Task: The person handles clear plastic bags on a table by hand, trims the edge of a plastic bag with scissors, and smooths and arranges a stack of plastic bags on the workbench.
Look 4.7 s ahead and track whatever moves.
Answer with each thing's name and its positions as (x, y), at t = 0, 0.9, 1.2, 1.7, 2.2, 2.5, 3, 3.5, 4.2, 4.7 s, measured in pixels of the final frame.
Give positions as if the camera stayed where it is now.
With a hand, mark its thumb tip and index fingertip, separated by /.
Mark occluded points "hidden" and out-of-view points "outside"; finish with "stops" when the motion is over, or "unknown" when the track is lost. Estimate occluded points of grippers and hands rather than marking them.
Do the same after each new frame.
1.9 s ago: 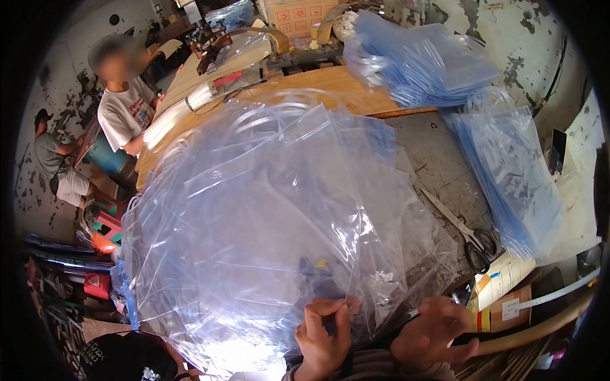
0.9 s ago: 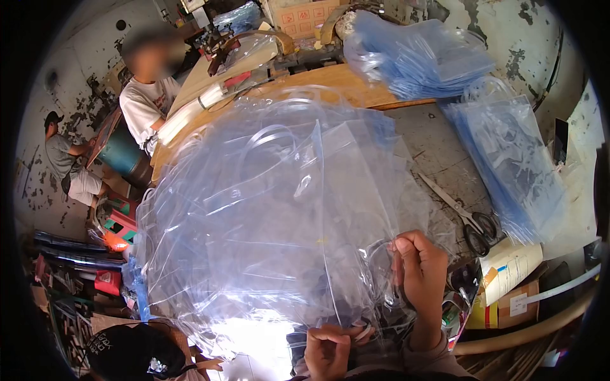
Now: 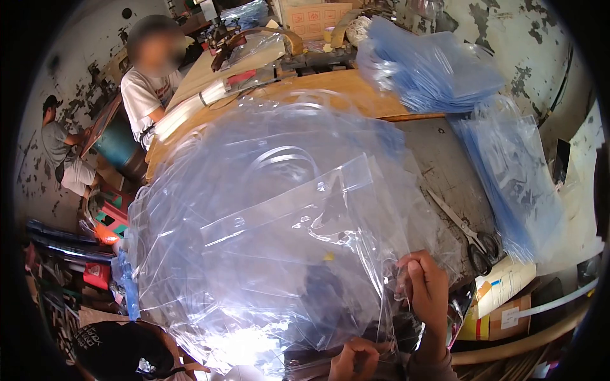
clear plastic bag with handles: (300, 271) (309, 316) (372, 309) (405, 294) (486, 293) (467, 307) outside (83, 273) (253, 271) (259, 259)
black-handled scissors: (467, 231) (467, 231) (467, 231) (467, 231) (467, 231) (467, 231) (467, 231) (467, 231) (463, 230) (486, 248)
left hand: (369, 349)/(361, 346) (397, 360)/(378, 338) (405, 369)/(387, 339) (343, 368)/(261, 335) (354, 359)/(308, 332) (357, 364)/(331, 330) (229, 366)/(214, 349) unknown
right hand: (413, 260)/(401, 267) (392, 310)/(400, 298) (444, 295)/(443, 292) (475, 284)/(470, 286) (542, 288)/(539, 280) (521, 288)/(521, 287) outside/(344, 374) (437, 304)/(449, 278) (472, 261)/(483, 236) (485, 276)/(497, 239)

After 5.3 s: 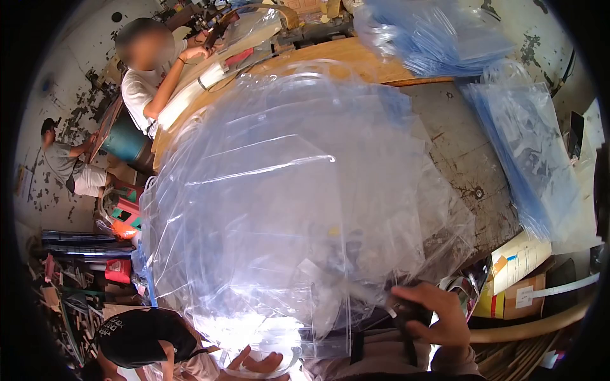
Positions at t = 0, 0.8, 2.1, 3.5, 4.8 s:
clear plastic bag with handles: (267, 252) (277, 241) (269, 232) (275, 241) (266, 242)
black-handled scissors: (381, 299) (420, 308) (408, 310) (399, 333) (392, 330)
left hand: outside/(291, 378) (298, 371)/(298, 350) (374, 317)/(358, 303) (389, 316)/(384, 296) (380, 317)/(386, 303)
right hand: (400, 331)/(394, 290) (407, 350)/(406, 316) (407, 353)/(398, 324) (411, 373)/(388, 342) (400, 374)/(383, 338)

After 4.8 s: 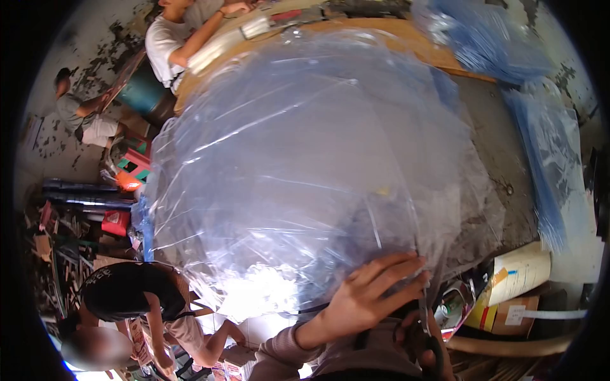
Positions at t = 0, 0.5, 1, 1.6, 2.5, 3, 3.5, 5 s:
clear plastic bag with handles: (300, 195) (267, 202) (273, 202) (273, 199) (277, 199) (279, 199) (283, 199) (287, 200)
black-handled scissors: (424, 310) (401, 316) (403, 312) (386, 325) (387, 311) (388, 300) (391, 311) (389, 308)
left hand: (409, 296)/(422, 279) (374, 301)/(392, 280) (364, 291)/(372, 286) (364, 293)/(375, 281) (368, 290)/(376, 290) (368, 293)/(377, 286) (370, 289)/(375, 291) (370, 286)/(377, 276)
right hand: (428, 359)/(404, 321) (407, 351)/(384, 310) (406, 357)/(384, 319) (390, 369)/(375, 327) (382, 356)/(378, 318) (392, 354)/(381, 317) (379, 353)/(378, 317) (369, 355)/(380, 311)

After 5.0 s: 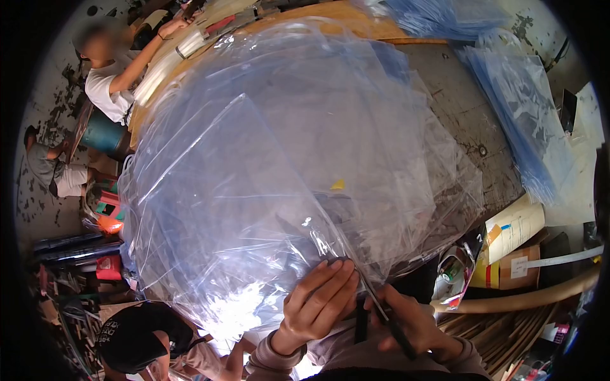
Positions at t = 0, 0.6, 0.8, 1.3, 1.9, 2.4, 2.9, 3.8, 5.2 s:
clear plastic bag with handles: (243, 217) (248, 217) (249, 217) (250, 223) (250, 223) (252, 226) (258, 226) (261, 221) (220, 249)
black-handled scissors: (376, 302) (376, 298) (374, 296) (374, 301) (376, 301) (379, 301) (383, 302) (384, 300) (405, 160)
left hand: (350, 284)/(353, 274) (353, 287)/(356, 281) (354, 285)/(357, 279) (359, 294)/(357, 287) (364, 293)/(360, 284) (361, 294)/(357, 293) (365, 298)/(367, 298) (373, 299)/(371, 296) (320, 329)/(315, 330)
right hand: (366, 353)/(369, 306) (367, 353)/(371, 309) (365, 349)/(369, 312) (362, 354)/(366, 306) (362, 349)/(369, 305) (366, 347)/(373, 296) (369, 350)/(378, 297) (373, 348)/(374, 305) (337, 321)/(323, 315)

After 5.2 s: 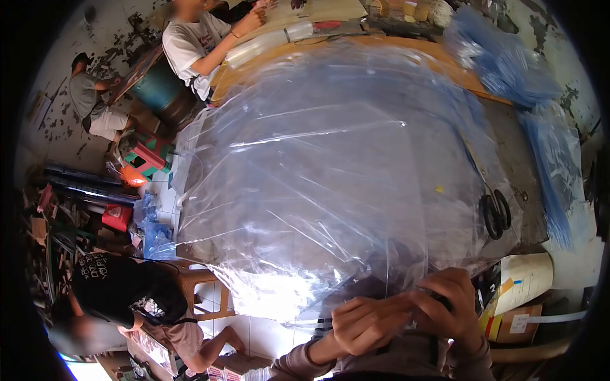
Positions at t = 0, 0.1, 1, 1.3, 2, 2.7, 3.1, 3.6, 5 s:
clear plastic bag with handles: (319, 219) (320, 222) (323, 219) (328, 223) (320, 221) (332, 235) (329, 244) (335, 236) (343, 233)
black-handled scissors: (483, 181) (483, 181) (483, 181) (483, 181) (483, 181) (483, 181) (483, 181) (483, 181) (524, 236)
left hand: (397, 313)/(400, 310) (397, 313)/(400, 311) (399, 307)/(411, 290) (398, 314)/(407, 302) (385, 319)/(391, 310) (409, 320)/(417, 312) (410, 325)/(416, 317) (368, 340)/(377, 311) (430, 250)/(434, 240)
right hand: (414, 306)/(412, 295) (416, 303)/(415, 294) (421, 295)/(426, 291) (441, 261)/(446, 259) (485, 238)/(489, 241) (431, 290)/(435, 272) (435, 286)/(435, 270) (436, 267)/(443, 260) (506, 276)/(515, 247)

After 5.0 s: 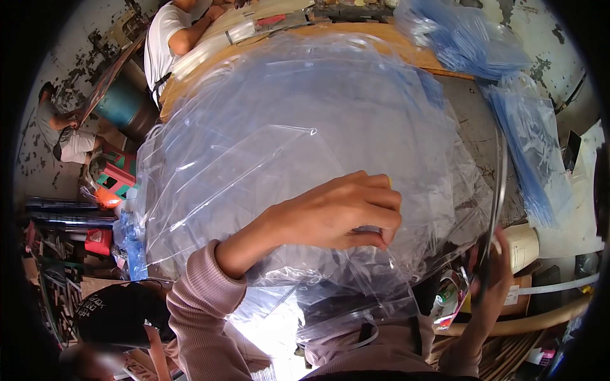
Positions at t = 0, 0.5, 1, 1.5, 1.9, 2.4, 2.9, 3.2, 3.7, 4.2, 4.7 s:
black-handled scissors: (494, 224) (420, 300) (418, 298) (416, 290) (423, 289) (424, 288) (413, 289) (412, 288) stops
left hand: (380, 251)/(381, 241) (385, 249)/(380, 239) (384, 250)/(391, 227) (385, 250)/(394, 221) (383, 252)/(382, 233) (378, 239)/(371, 233) (379, 237)/(382, 224) (377, 237)/(387, 203) (373, 235)/(389, 191) (371, 237)/(375, 198) (369, 239)/(376, 200)
right hand: (474, 269)/(486, 233) (411, 341)/(419, 313) (410, 342)/(417, 313) (414, 338)/(418, 313) (412, 338)/(423, 306) (415, 339)/(425, 303) (405, 334)/(412, 302) (403, 331)/(411, 300) (398, 327)/(406, 296) (410, 330)/(407, 298) (409, 331)/(407, 301)

